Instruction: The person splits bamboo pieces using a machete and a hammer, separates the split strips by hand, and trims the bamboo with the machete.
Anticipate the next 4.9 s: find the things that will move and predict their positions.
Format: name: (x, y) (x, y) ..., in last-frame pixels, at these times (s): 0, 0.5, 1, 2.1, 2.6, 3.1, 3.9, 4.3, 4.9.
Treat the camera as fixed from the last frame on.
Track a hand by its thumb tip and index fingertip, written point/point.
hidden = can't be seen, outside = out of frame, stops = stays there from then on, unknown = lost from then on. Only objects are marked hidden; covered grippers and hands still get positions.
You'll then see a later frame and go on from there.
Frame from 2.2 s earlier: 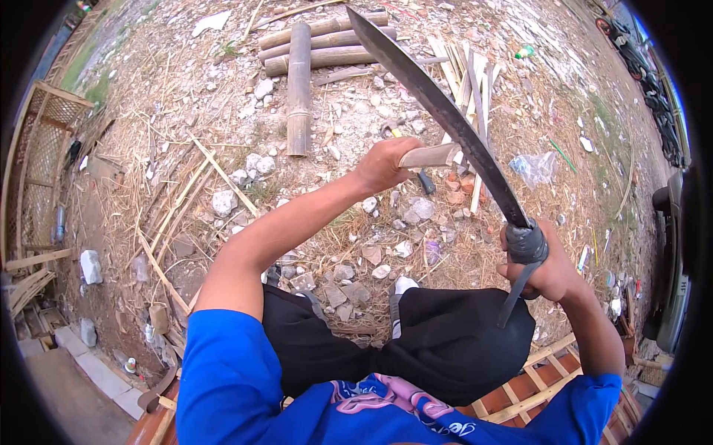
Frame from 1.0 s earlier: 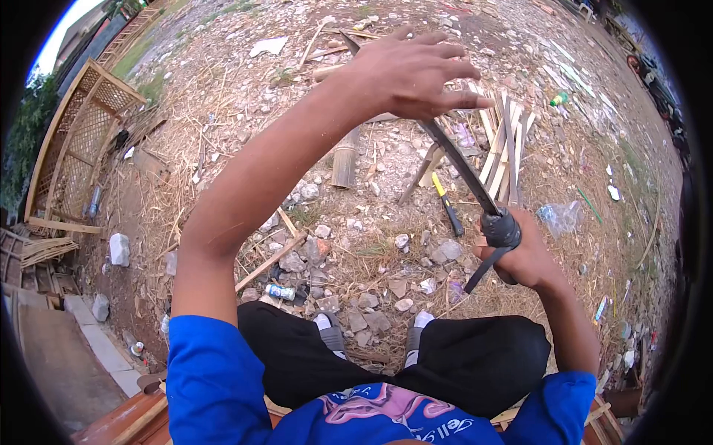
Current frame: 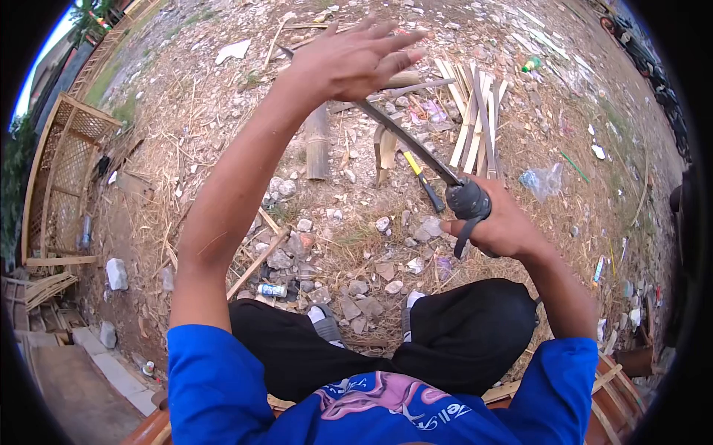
machete with black wrapped handle: (401, 133) (401, 129) (398, 121) (415, 133) (423, 130) (428, 130) (433, 145) (429, 144) (430, 137)
partly split bamboo piece: (384, 150) (388, 145) (388, 137) (396, 144) (403, 143) (407, 144) (410, 150) stops
left hand: (419, 63)/(413, 34) (436, 26)/(422, 2) outside (432, 48)/(413, 46) (437, 44)/(424, 41) (444, 54)/(428, 36) (446, 70)/(431, 51) (453, 73)/(438, 56) (492, 5)/outside
right hand: (444, 233)/(455, 211) (447, 225)/(457, 208) (446, 214)/(453, 197) (455, 211)/(460, 192) (467, 224)/(467, 207) (473, 220)/(474, 207) (467, 222)/(471, 204) (464, 218)/(469, 201) (469, 225)/(474, 212)

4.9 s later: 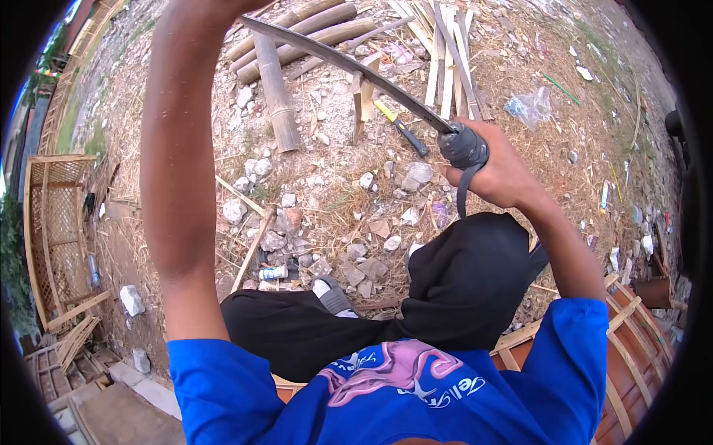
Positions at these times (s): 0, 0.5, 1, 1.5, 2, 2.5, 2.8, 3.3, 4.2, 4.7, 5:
machete with black wrapped handle: (379, 81) (375, 82) (376, 90) (382, 92) (385, 102) (379, 110) (382, 109) (379, 97) (384, 112) stops
left hand: outside outside (363, 3)/outside outside (371, 3)/outside (361, 11)/(358, 4) (359, 6)/(351, 0) outside (369, 23)/(364, 4) (368, 21)/(363, 2) outside

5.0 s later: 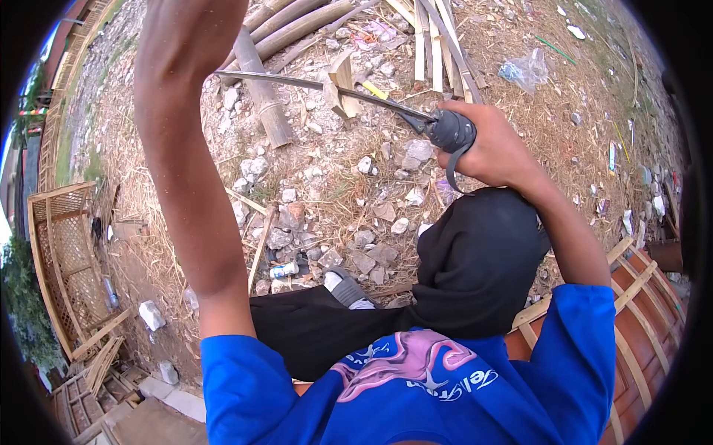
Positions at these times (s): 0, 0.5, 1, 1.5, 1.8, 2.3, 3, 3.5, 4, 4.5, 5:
machete with black wrapped handle: (362, 96) (354, 99) (348, 85) (344, 78) (328, 46) (252, 73) (254, 84) (234, 93) (239, 93) (243, 97) (257, 104)
partly split bamboo piece: (340, 91) (334, 93) (336, 97) (334, 95) (324, 56) (286, 80) (278, 83) (260, 90) (264, 92) (266, 94) (275, 92)
claw hammer with yellow and black handle: (390, 101) (390, 101) (390, 101) (390, 101) (389, 100) (387, 98) (391, 91) (410, 133) outside outside (342, 43)
left hand: outside outside outside/(366, 18) outside (280, 77)/(264, 66) (272, 180)/(267, 168) (258, 199)/(258, 183) (240, 196)/(243, 180) (245, 192)/(247, 182) (249, 192)/(250, 182) (261, 195)/(260, 190)
right hand: (445, 158)/(443, 135) (438, 155)/(439, 133) (420, 143)/(422, 118) (410, 136)/(415, 108) (350, 148)/(375, 98) (400, 124)/(402, 106) (406, 105)/(421, 97) (427, 159)/(428, 159) (398, 63)/(411, 67) (389, 55)/(405, 71) (391, 84)/(420, 88)

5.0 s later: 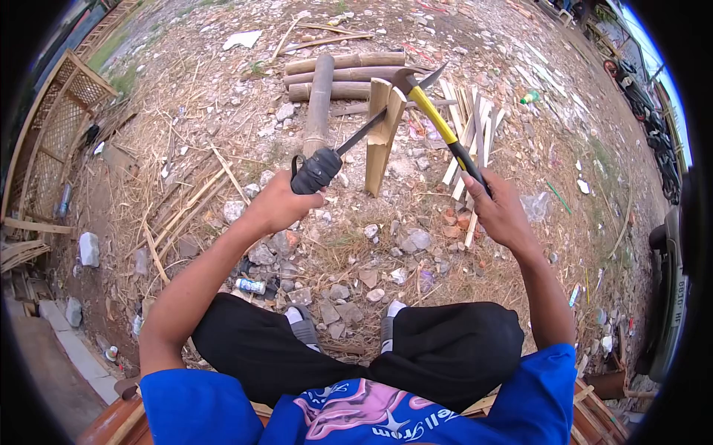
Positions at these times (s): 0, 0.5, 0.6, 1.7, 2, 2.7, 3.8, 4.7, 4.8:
machete with black wrapped handle: (362, 132) (364, 127) (356, 125) (373, 136) (398, 154) (372, 137) (365, 134) (372, 141) (375, 146)
partly split bamboo piece: (381, 133) (380, 132) (375, 131) (387, 139) (409, 150) (390, 136) (383, 135) (389, 140) (393, 143)
claw hammer with yellow and black handle: (444, 131) (457, 138) (477, 113) (506, 111) (498, 105) (505, 123) (494, 113) (553, 120) (458, 153)
left hand: (321, 201)/(316, 198) (321, 199)/(322, 190) (318, 199)/(320, 191) (329, 207)/(325, 197) (342, 216)/(330, 205) (324, 206)/(325, 198) (322, 206)/(319, 200) (324, 214)/(319, 209) (326, 215)/(320, 211)
right hand: (467, 175)/(475, 187) (473, 189)/(478, 201) (489, 170)/(486, 189) (499, 178)/(492, 191) (504, 159)/(503, 180) (503, 178)/(491, 185) (489, 170)/(489, 183) (520, 173)/(506, 190) (479, 193)/(483, 206)

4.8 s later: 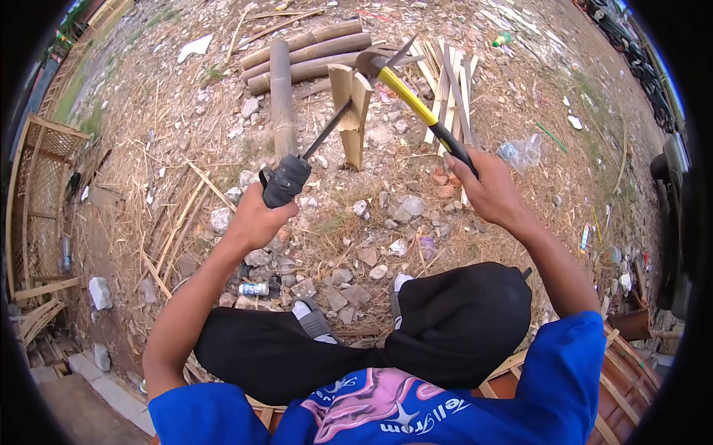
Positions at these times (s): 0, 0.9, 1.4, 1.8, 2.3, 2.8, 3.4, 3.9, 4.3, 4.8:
machete with black wrapped handle: (332, 123) (345, 132) (341, 127) (356, 136) (341, 122) (333, 125) (342, 126) (347, 128) (343, 127) (337, 129)
partly split bamboo piece: (351, 116) (363, 121) (358, 119) (373, 126) (354, 118) (348, 118) (356, 119) (359, 121) (356, 120) (353, 117)
claw hammer with yellow and black handle: (422, 111) (428, 119) (445, 117) (429, 125) (451, 106) (444, 105) (537, 76) (462, 104) (534, 87) (429, 121)
right hand: (455, 152)/(465, 164) (453, 166)/(463, 174) (469, 171)/(473, 178) (456, 177)/(465, 189) (471, 166)/(473, 176) (466, 167)/(466, 177) (500, 162)/(486, 173) (466, 176)/(464, 182) (502, 164)/(493, 189) (453, 175)/(462, 185)

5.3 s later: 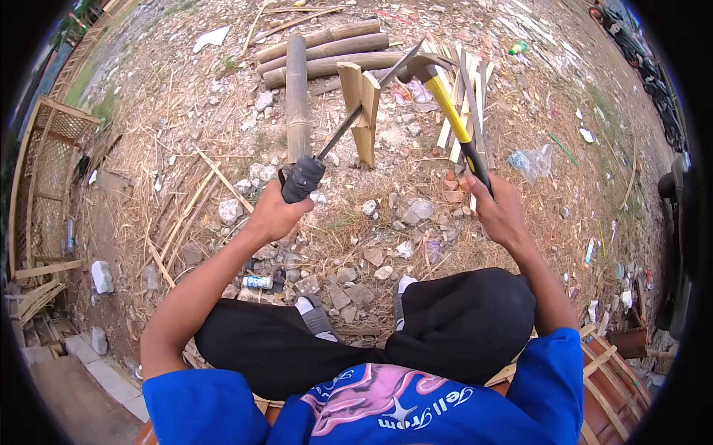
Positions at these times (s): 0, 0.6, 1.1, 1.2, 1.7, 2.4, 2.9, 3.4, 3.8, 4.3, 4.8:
claw hammer with yellow and black handle: (452, 119) (547, 79) (463, 109) (441, 122) (439, 123) (537, 94) (444, 123) (433, 124) (428, 124) (434, 120) (440, 104)
right hand: (467, 173)/(472, 190) (523, 155)/(514, 183) (466, 176)/(466, 187) (459, 178)/(465, 189) (460, 174)/(469, 192) (501, 160)/(486, 173) (455, 179)/(460, 194) (452, 171)/(460, 185) (448, 176)/(455, 185) (450, 174)/(461, 190) (458, 167)/(460, 183)

